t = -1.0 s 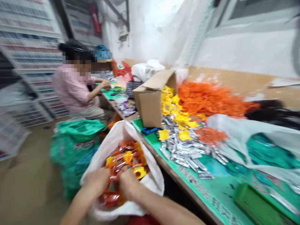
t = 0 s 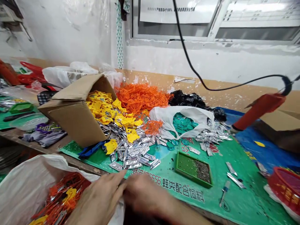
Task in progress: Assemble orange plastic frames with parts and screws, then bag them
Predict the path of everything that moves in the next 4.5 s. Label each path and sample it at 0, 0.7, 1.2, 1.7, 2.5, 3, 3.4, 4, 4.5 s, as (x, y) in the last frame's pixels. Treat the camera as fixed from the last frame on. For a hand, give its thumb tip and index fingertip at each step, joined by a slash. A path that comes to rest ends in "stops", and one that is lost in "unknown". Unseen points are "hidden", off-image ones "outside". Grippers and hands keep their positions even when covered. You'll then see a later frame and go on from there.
orange plastic lattice frame: hidden hidden hidden hidden (157, 173) (160, 176) (162, 179) (163, 178) (176, 189)
teal plastic disc: hidden (168, 144) (168, 141) (168, 140) (170, 170) (167, 175) (169, 180) (171, 182) (178, 187)
orange electric screwdriver: (257, 111) (257, 111) (257, 111) (257, 111) (257, 111) (257, 111) (257, 111) (257, 111) (264, 126)
left hand: (123, 183)/(129, 174) (156, 136)/(154, 131) (157, 135)/(155, 130) unknown
right hand: (123, 210)/(122, 194) (167, 146)/(168, 143) (171, 141)/(166, 136) (170, 140)/(164, 134) (166, 174)/(164, 163) (165, 182)/(162, 168) (166, 185)/(164, 168) (170, 190)/(169, 173) (251, 133)/(255, 123)

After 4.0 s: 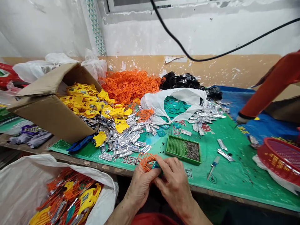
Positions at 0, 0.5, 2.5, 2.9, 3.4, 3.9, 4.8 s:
orange plastic lattice frame: (149, 163) (162, 171) (172, 169) (172, 168) (171, 168) (170, 167) (172, 168)
teal plastic disc: (157, 166) (164, 169) (173, 167) (173, 166) (172, 164) (171, 164) (174, 168)
orange electric screwdriver: (270, 91) (250, 95) (216, 118) (228, 113) (204, 125) (203, 128) (227, 124)
left hand: (162, 168)/(162, 159) (168, 171)/(164, 166) (177, 166)/(176, 164) (177, 165)/(173, 163) (176, 164)/(174, 163) (178, 163)/(174, 162) (177, 169)/(177, 170)
right hand: (157, 173)/(154, 157) (237, 106)/(243, 95) (191, 131)/(196, 129) (203, 127)/(210, 117) (199, 135)/(203, 119) (192, 142)/(201, 121) (209, 133)/(220, 115)

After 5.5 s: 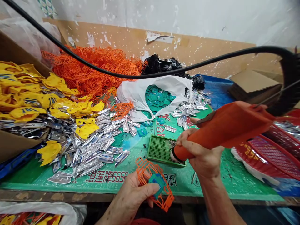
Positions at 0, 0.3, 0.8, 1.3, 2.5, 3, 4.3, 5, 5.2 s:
orange plastic lattice frame: (155, 183) (154, 182) (151, 182) (149, 180) (149, 181) (149, 181) (151, 180) stops
teal plastic disc: (157, 184) (156, 181) (151, 178) (150, 175) (150, 176) (151, 177) (152, 176) (151, 173) (151, 172)
orange electric screwdriver: (223, 130) (224, 130) (243, 131) (235, 164) (243, 166) (254, 165) (213, 126) (223, 123) (241, 124)
left hand: (160, 186)/(157, 187) (159, 182)/(158, 181) (155, 176)/(153, 170) (152, 173)/(152, 168) (153, 174)/(154, 174) (155, 175)/(154, 174) (156, 174)/(155, 173) (152, 170)/(151, 170) (151, 169)/(151, 170)
right hand: (182, 139)/(189, 137) (183, 140)/(189, 131) (200, 140)/(210, 116) (210, 166)/(216, 126) (208, 175)/(213, 136) (200, 171)/(212, 136) (177, 138)/(183, 141) (182, 135)/(187, 136) (195, 136)/(203, 123)

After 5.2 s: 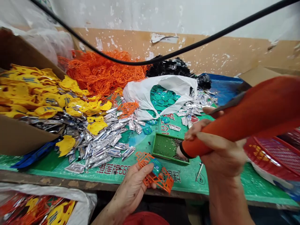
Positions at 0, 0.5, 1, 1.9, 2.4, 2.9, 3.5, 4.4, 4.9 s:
orange plastic lattice frame: (155, 172) (155, 173) (154, 173) (152, 167) (153, 169) (153, 170) (152, 173) (134, 198) (99, 200)
teal plastic disc: (156, 166) (156, 168) (156, 167) (156, 167) (156, 168) (155, 167) (154, 168) (138, 192) (106, 195)
orange electric screwdriver: (241, 119) hidden hidden hidden hidden hidden hidden (232, 96) (244, 107)
left hand: (156, 163)/(155, 164) (154, 165)/(157, 165) (154, 163)/(156, 163) (156, 166)/(155, 163) (154, 166)/(155, 165) (155, 163)/(158, 163) (155, 163)/(155, 165) (137, 193)/(140, 174) (100, 197)/(107, 176)
right hand: (197, 131)/(205, 119) (201, 156)/(203, 123) (198, 156)/(201, 125) (200, 156)/(200, 126) (201, 156)/(203, 125) (190, 162)/(202, 133) (177, 176)/(186, 145) (179, 125)/(225, 102) (129, 155)/(131, 150)

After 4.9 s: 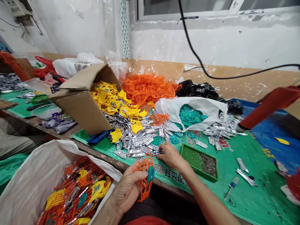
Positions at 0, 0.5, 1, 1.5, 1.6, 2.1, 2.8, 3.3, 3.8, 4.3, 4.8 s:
orange plastic lattice frame: (146, 175) (146, 168) (161, 166) (170, 164) (172, 162) (177, 168) (173, 176) (176, 177) (177, 178) (179, 178) (178, 175)
teal plastic disc: (151, 174) (151, 168) hidden hidden hidden (175, 167) (172, 175) (175, 176) (175, 177) (177, 176) (180, 178)
silver plastic strip: (158, 152) (161, 159) (166, 170) (172, 173) (174, 176) (187, 187) (183, 187) hidden hidden hidden hidden
left hand: (149, 172)/(150, 161) (147, 165)/(146, 159) (160, 156)/(165, 160) (171, 181)/(178, 162) (172, 180)/(180, 165) (175, 190)/(192, 181) (179, 197)/(189, 196) (178, 197)/(191, 199) (178, 199)/(192, 199) (180, 198)/(192, 199) (179, 192)/(187, 194)
right hand: (158, 155)/(159, 152) (162, 155)/(163, 156) (165, 172)/(166, 173) (175, 173)/(171, 167) (177, 175)/(176, 169) (191, 190)/(193, 184) (187, 195)/(182, 194) (190, 200)/(187, 195) (192, 200)/(187, 197) (192, 198)/(188, 195) (190, 194)/(184, 193)

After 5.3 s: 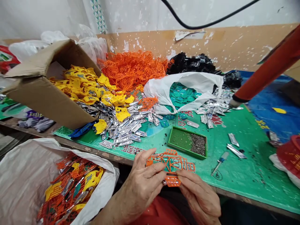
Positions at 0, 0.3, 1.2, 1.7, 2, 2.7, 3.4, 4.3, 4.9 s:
orange plastic lattice frame: (170, 166) (173, 166) (169, 166) (161, 176) (156, 203) (156, 197) (155, 161) (161, 159) (162, 158)
teal plastic disc: (168, 164) (169, 165) (171, 166) (169, 175) (168, 182) (164, 201) (160, 163) (166, 159) (166, 160)
orange electric screwdriver: (268, 70) (268, 70) (268, 70) (268, 70) (268, 70) (268, 70) (237, 87) (229, 104) (227, 104)
silver plastic strip: (166, 182) (168, 183) (164, 182) (162, 181) (160, 199) (160, 186) (156, 153) (163, 152) (164, 151)
left hand: (161, 177)/(169, 177) (167, 180)/(173, 183) (166, 184)/(172, 186) (165, 187)/(165, 195) (164, 216)/(151, 222) (166, 193)/(170, 194) (161, 155)/(165, 155) (168, 152)/(171, 162) (170, 152)/(171, 163)
right hand: (182, 184)/(177, 180) (182, 183)/(177, 179) (173, 183)/(172, 183) (164, 183)/(159, 181) (162, 198)/(161, 199) unknown

